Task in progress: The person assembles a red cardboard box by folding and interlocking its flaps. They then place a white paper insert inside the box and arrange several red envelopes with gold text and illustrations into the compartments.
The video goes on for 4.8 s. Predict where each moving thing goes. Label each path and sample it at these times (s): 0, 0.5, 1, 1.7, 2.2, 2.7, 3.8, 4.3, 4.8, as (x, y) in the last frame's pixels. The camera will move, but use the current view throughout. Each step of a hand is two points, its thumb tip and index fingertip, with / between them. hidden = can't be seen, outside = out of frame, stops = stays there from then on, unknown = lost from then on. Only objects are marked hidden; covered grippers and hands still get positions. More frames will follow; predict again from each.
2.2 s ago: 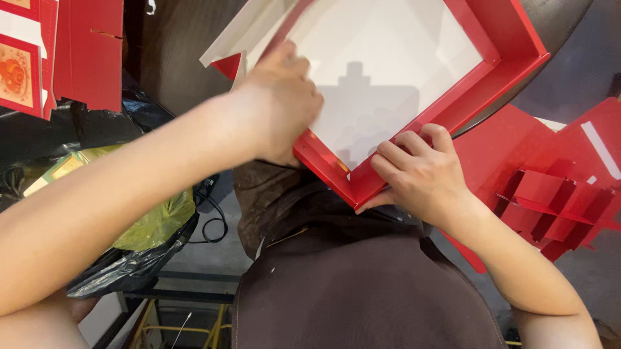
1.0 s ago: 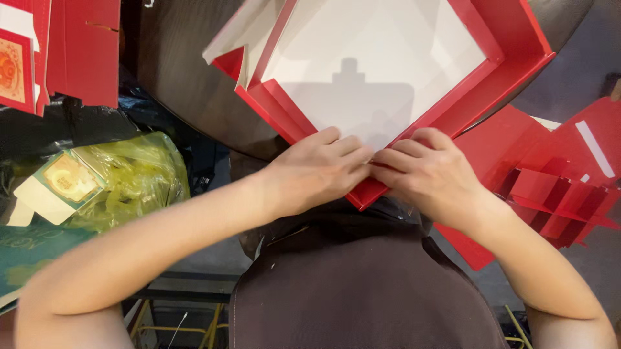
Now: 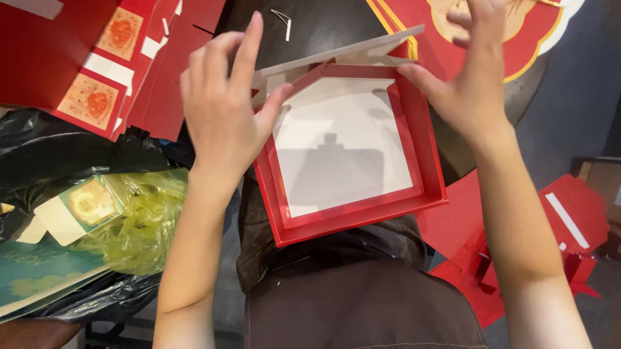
red cardboard box tray with white bottom: (342, 147) (343, 204) (341, 205) (343, 204) (364, 122) (373, 119) (371, 131) (366, 136) (363, 135)
left hand: (273, 93)/(253, 44) (285, 153)/(289, 126) (281, 189)/(298, 152) (301, 158)/(312, 138) (379, 109)/(400, 86) (343, 218)/(344, 197) (310, 222)/(322, 168) (292, 204)/(297, 181) (334, 233)/(336, 217)
right hand: (417, 69)/(451, 13) (400, 140)/(390, 111) (407, 178)/(394, 131) (368, 156)/(360, 133) (426, 152)/(450, 98) (379, 229)/(380, 186) (360, 247)/(370, 204) (349, 255)/(366, 210) (352, 251)/(354, 214)

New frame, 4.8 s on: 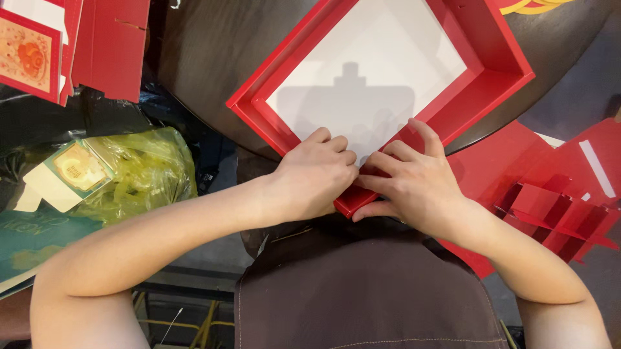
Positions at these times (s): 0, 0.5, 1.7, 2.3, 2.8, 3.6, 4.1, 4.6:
red cardboard box tray with white bottom: (371, 80) (377, 79) (332, 88) (345, 85) (349, 86) (354, 86) (362, 84) (386, 99)
left hand: (336, 198)/(339, 180) (336, 193)/(337, 182) (351, 196)/(356, 185) (362, 190)/(365, 186) (362, 181)/(369, 171) (379, 199)/(375, 177) (368, 165)/(364, 156) (268, 154)/(257, 115)
right hand: (357, 217)/(359, 176) (390, 195)/(378, 151) (451, 119)/(420, 87) (414, 162)/(397, 149) (404, 171)/(395, 162) (411, 210)/(408, 177) (397, 193)/(470, 140) (427, 202)/(480, 143)

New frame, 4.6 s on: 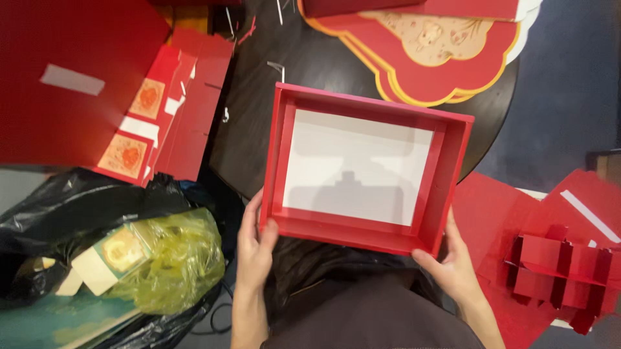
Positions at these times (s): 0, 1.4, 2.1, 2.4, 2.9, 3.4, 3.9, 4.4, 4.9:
red cardboard box tray with white bottom: (361, 170) (363, 98) stops
red divider insert with gold text and illustrations: (138, 128) (138, 128) (116, 137) (111, 138) (158, 144) (224, 194) (342, 182) (329, 191) (409, 160)
left hand: (274, 217)/(265, 189) (123, 203)/(113, 191) (135, 179)/(127, 163) (124, 189)/(112, 172) (156, 201)/(138, 178) (105, 136)/(97, 111) (194, 189)/(189, 162) (276, 211)/(228, 186) (269, 214)/(275, 205)
right hand: (409, 249)/(440, 196) (274, 233)/(261, 216) (175, 191)/(142, 168) (175, 193)/(142, 168) (172, 152)/(172, 142) (266, 198)/(258, 180) (395, 206)/(386, 184) (385, 218)/(380, 204) (536, 105)/(469, 86)

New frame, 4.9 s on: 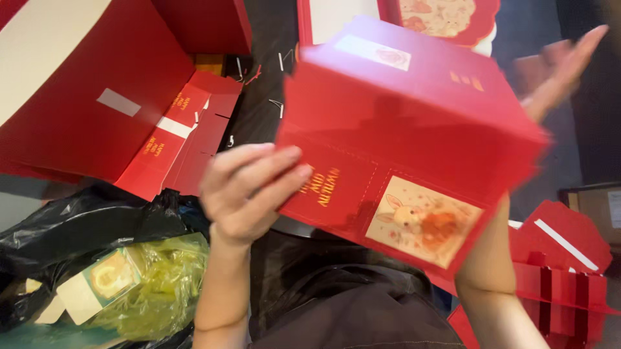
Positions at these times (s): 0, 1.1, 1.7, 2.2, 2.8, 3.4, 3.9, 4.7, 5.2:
red divider insert with gold text and illustrations: (408, 141) (389, 173) (418, 154) (417, 150) (389, 148) (400, 147) (398, 164) (443, 160) (457, 200)
left hand: (294, 178)/(301, 168) (370, 203)/(372, 169) (388, 178)/(383, 156) (411, 165)/(394, 156) (412, 178)/(401, 165) (395, 191)/(396, 181) (372, 193)/(382, 175) (380, 178)/(334, 125) (409, 205)/(364, 132)
right hand: (504, 94)/(452, 85) (419, 243)/(399, 191) (450, 182)/(421, 150) (415, 201)/(391, 181) (426, 190)/(393, 159) (453, 151)/(423, 139) (449, 154)/(423, 156) (440, 156)/(403, 143) (419, 186)/(395, 166)

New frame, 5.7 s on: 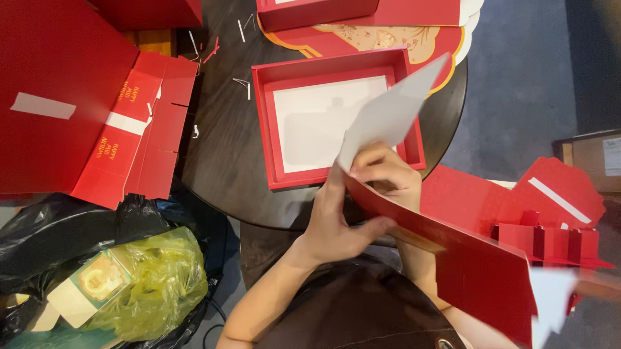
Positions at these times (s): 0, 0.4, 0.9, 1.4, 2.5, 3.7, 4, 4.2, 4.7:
red divider insert with gold text and illustrations: (441, 238) (441, 184) (399, 191) (310, 199) (334, 166) (333, 152) (330, 154) (327, 153) (324, 154)
left hand: (393, 221)/(350, 141) (356, 174)/(352, 154) (349, 155)/(344, 140) (332, 175)/(343, 158) (355, 172)/(349, 145) (326, 102)/(335, 91) (327, 105)/(329, 97) (329, 105)/(329, 98) (328, 106)/(326, 102)
right hand: (372, 202)/(355, 166) (384, 182)/(372, 159) (384, 181)/(374, 132) (333, 196)/(362, 124) (379, 126)/(350, 114) (364, 103)/(365, 90) (365, 104)/(366, 95) (363, 107)/(365, 99) (360, 110)/(363, 103)

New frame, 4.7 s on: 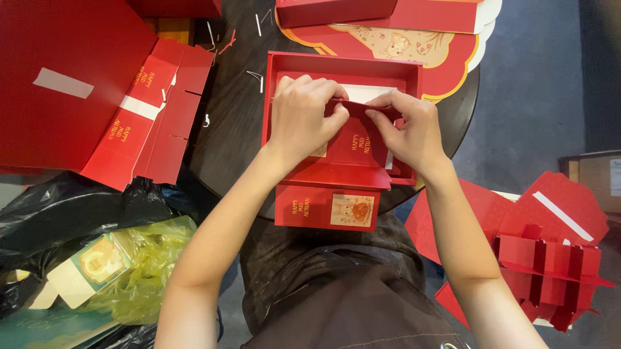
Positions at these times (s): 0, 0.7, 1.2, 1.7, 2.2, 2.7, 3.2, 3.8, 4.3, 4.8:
red divider insert with gold text and illustrations: (333, 153) (328, 151) (327, 149) (329, 152) (327, 149) (331, 145) (325, 151) (321, 147) (319, 143) (319, 141)
left hand: (340, 106)/(338, 101) (268, 48)/(268, 31) (319, 188)/(325, 175) (321, 190)/(325, 170) (323, 181)/(325, 169) (326, 173)/(327, 166) (322, 182)/(327, 163) (320, 179)/(329, 157) (318, 177)/(326, 146) (322, 174)/(327, 142)
right hand: (370, 111)/(374, 104) (367, 110)/(370, 101) (354, 155)/(360, 123) (344, 185)/(343, 175) (351, 180)/(353, 171) (354, 177)/(350, 167) (346, 179)/(344, 170) (342, 178)/(336, 167) (339, 175)/(335, 165) (338, 173)/(334, 163)

